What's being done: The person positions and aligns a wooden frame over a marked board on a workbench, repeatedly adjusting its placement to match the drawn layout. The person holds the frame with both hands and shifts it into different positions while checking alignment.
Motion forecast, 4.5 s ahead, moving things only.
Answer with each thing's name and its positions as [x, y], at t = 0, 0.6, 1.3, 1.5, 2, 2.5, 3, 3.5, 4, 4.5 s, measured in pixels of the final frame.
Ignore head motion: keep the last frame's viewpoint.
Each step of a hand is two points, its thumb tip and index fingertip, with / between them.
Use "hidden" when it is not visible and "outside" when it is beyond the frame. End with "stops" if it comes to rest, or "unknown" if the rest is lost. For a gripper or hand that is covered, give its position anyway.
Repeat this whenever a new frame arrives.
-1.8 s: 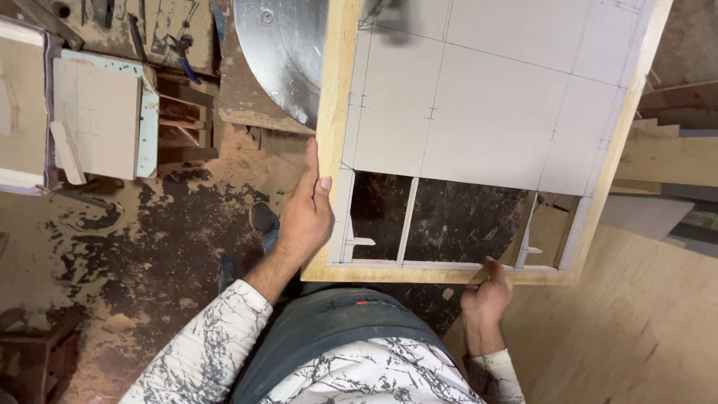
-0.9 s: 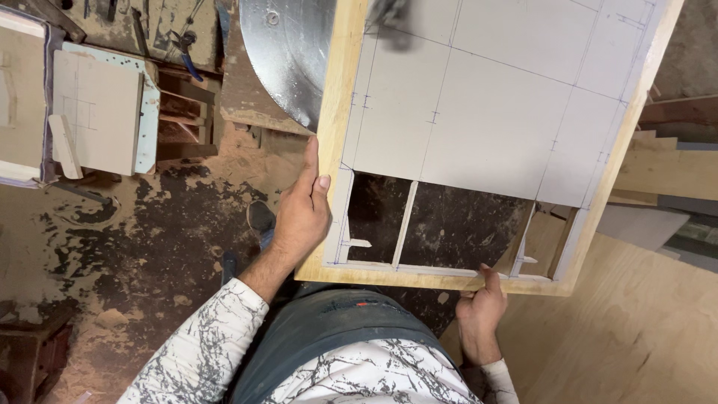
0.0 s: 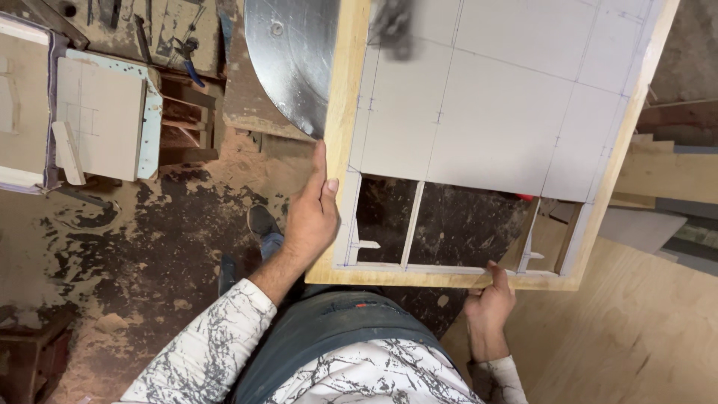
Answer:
wooden frame board with marked grey sheet and cut-outs: [510, 82] [513, 84] [510, 70] [506, 66] [511, 70] [513, 62] [513, 54] [513, 51] [518, 48] [518, 44]
left hand: [334, 181]/[317, 141] [337, 183]/[321, 144] [338, 174]/[321, 134] [333, 174]/[316, 134] [334, 169]/[318, 129] [337, 167]/[321, 127] [336, 165]/[320, 125] [337, 160]/[320, 120] [339, 156]/[322, 114] [341, 153]/[321, 109]
right hand: [496, 268]/[492, 265] [497, 265]/[496, 263] [500, 253]/[496, 251] [496, 247]/[497, 249] [495, 251]/[492, 250] [500, 248]/[496, 245] [502, 241]/[498, 239] [502, 239]/[498, 237] stops

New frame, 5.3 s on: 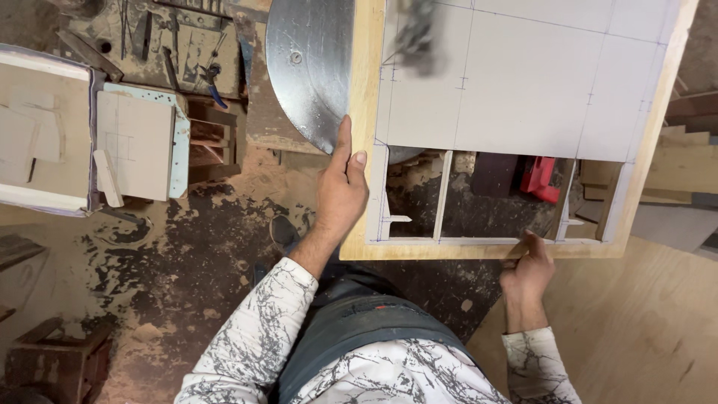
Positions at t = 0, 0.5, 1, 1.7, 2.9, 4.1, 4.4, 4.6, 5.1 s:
wooden frame board with marked grey sheet and cut-outs: [535, 40] [533, 56] [521, 82] [515, 55] outside [494, 11] [494, 20] [491, 25] [506, 39]
left hand: [361, 155]/[341, 117] [362, 166]/[343, 127] [361, 193]/[344, 158] [381, 198]/[355, 160] [420, 176]/[412, 157] [405, 206]/[388, 183] [386, 213]/[373, 191] [383, 216]/[368, 193] [378, 213]/[362, 195]
right hand: [531, 235]/[525, 235] [531, 242]/[525, 242] [525, 258]/[518, 258] [540, 232]/[536, 230] [526, 137]/[530, 138] [488, 233]/[488, 229] [509, 234]/[500, 231] [550, 207]/[544, 198] [527, 231]/[524, 230]

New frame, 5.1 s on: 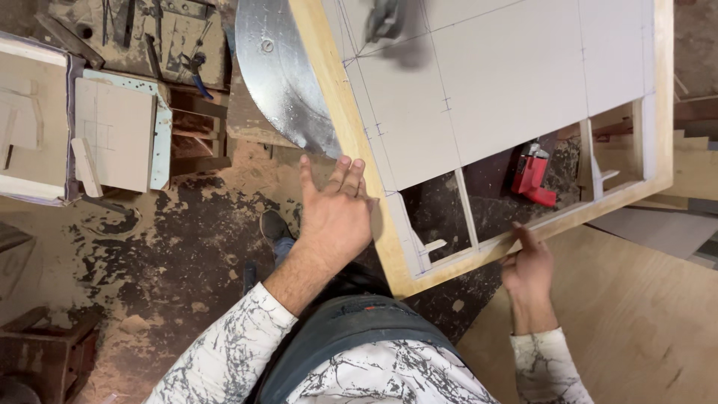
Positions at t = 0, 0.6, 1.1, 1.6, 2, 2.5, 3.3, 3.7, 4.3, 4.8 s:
wooden frame board with marked grey sheet and cut-outs: [505, 31] [524, 70] [524, 88] [512, 87] [516, 88] [514, 85] [515, 87] [517, 87] [519, 88] [518, 93]
left hand: [371, 202]/[356, 184] [365, 203]/[348, 170] [356, 194]/[343, 152] [349, 191]/[337, 150] [348, 188]/[335, 148] [350, 190]/[337, 149] [350, 200]/[335, 161] [351, 196]/[336, 156] [345, 189]/[335, 153] [340, 188]/[330, 152]
right hand: [522, 229]/[519, 227] [491, 261]/[486, 259] [478, 269]/[469, 272] [550, 265]/[541, 260] [552, 266]/[541, 265] [553, 264]/[545, 263] [558, 266]/[546, 264] [558, 264]/[547, 262] [519, 275]/[510, 280] [486, 275]/[483, 273]

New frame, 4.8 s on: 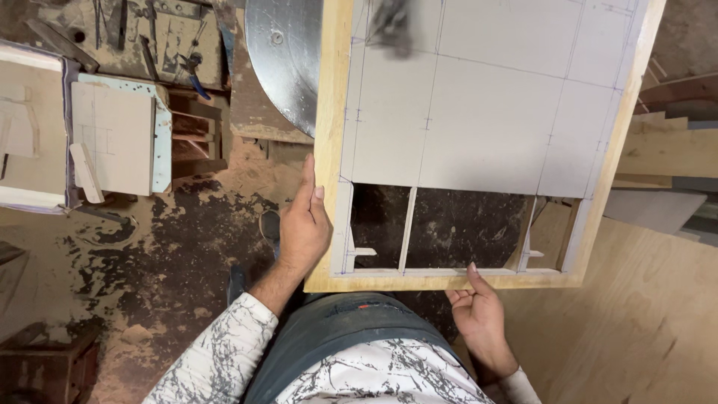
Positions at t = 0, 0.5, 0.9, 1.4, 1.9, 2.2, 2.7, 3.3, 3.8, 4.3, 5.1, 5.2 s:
wooden frame board with marked grey sheet and cut-outs: [498, 84] [496, 82] [490, 77] [491, 74] [490, 77] [487, 75] [486, 65] [491, 65] [493, 61] [494, 60] [499, 56] [499, 55]
left hand: [319, 192]/[307, 156] [315, 186]/[303, 150] [315, 185]/[301, 149] [314, 186]/[301, 151] [314, 189]/[300, 152] [314, 189]/[301, 154] [312, 183]/[299, 147] [313, 179]/[298, 142] [312, 176]/[297, 140] [313, 176]/[299, 140] [314, 170]/[300, 133] [314, 170]/[300, 133]
right hand: [474, 268]/[471, 266] [468, 265]/[468, 263] [467, 262]/[466, 261] [468, 259]/[467, 256] [468, 260]/[466, 257] [469, 257]/[467, 253] [468, 251]/[468, 249] [466, 251]/[464, 248] [468, 250]/[463, 245] [468, 246]/[467, 244] [471, 247]/[465, 239] [471, 247]/[465, 239]

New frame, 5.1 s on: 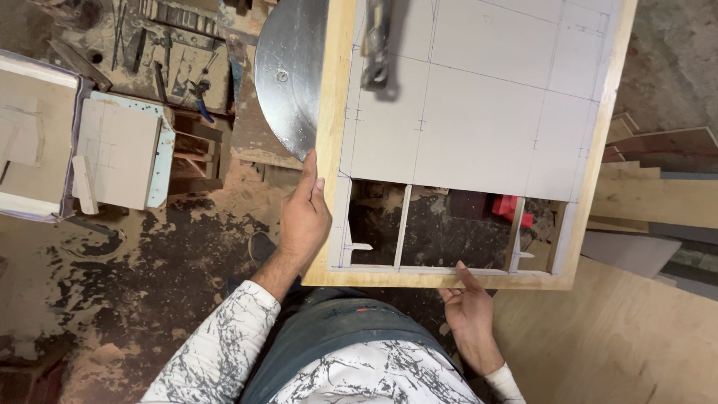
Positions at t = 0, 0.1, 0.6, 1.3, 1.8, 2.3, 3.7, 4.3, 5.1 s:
wooden frame board with marked grey sheet and cut-outs: [487, 92] [487, 91] [490, 89] [487, 86] [489, 82] [490, 79] [475, 59] [459, 99] [419, 112]
left hand: [321, 181]/[311, 146] [321, 181]/[311, 146] [323, 180]/[311, 144] [323, 177]/[313, 143] [322, 173]/[311, 138] [321, 167]/[309, 133] [301, 153]/[289, 117] [287, 194]/[275, 160] [203, 189]/[170, 162]
right hand: [463, 269]/[457, 263] [463, 270]/[457, 262] [465, 266]/[458, 263] [465, 260]/[458, 257] [467, 259]/[460, 257] [467, 256]/[457, 257] [579, 172]/[572, 191] [564, 200]/[557, 219] [485, 262]/[475, 258]

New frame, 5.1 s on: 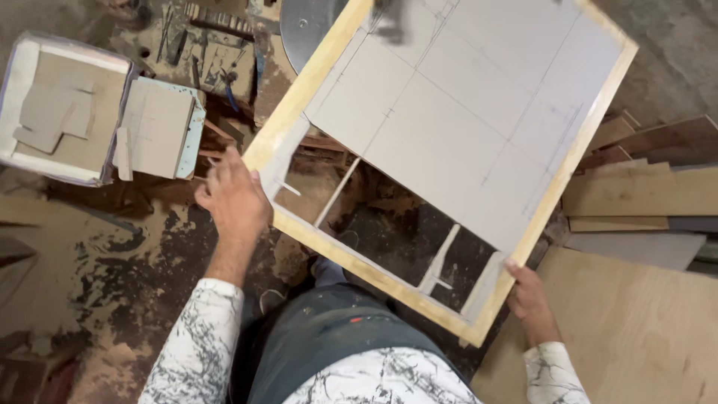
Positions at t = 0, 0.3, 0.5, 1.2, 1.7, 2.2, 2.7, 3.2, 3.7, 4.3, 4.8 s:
wooden frame board with marked grey sheet and cut-outs: [451, 112] [430, 126] [407, 128] [352, 143] [337, 147] [352, 146] [353, 150] [352, 150] [354, 153] [358, 151] [361, 145]
left hand: [255, 171]/[228, 146] [255, 183]/[207, 152] [283, 277]/[290, 275] [135, 279]/[150, 284] [229, 292]/[242, 288] [243, 288]/[258, 285] [248, 293]/[264, 293] [251, 291]/[264, 295] [254, 293]/[270, 297] [249, 287]/[262, 290] [248, 275]/[259, 280]
right hand: [510, 265]/[499, 262] [432, 288]/[424, 286] [373, 291]/[365, 294] [475, 279]/[458, 269] [449, 295]/[435, 291] [458, 298]/[440, 291] [459, 298]/[445, 289] [459, 296]/[444, 289] [462, 296]/[447, 289] [459, 300]/[442, 295] [458, 297]/[439, 293]

